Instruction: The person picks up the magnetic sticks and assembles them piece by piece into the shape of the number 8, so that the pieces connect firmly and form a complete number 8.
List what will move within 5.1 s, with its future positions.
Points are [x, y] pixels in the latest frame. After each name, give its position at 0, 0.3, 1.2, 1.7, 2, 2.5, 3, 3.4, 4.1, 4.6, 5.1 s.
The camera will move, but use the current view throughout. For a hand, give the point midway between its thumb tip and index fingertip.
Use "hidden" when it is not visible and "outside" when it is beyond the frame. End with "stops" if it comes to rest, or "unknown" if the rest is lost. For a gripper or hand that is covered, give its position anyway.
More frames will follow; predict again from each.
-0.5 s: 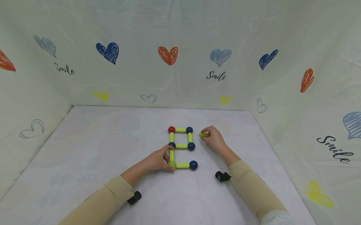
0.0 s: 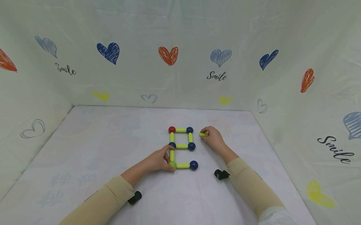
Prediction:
yellow-green magnetic stick: [204, 134] [204, 135] [206, 137] [205, 139] [204, 141] [201, 145] [199, 148] [196, 150] [193, 152] stops
right hand: [200, 136] [200, 136] [201, 138] [200, 140] [199, 142] [196, 144] [193, 146] [191, 146] [190, 148] stops

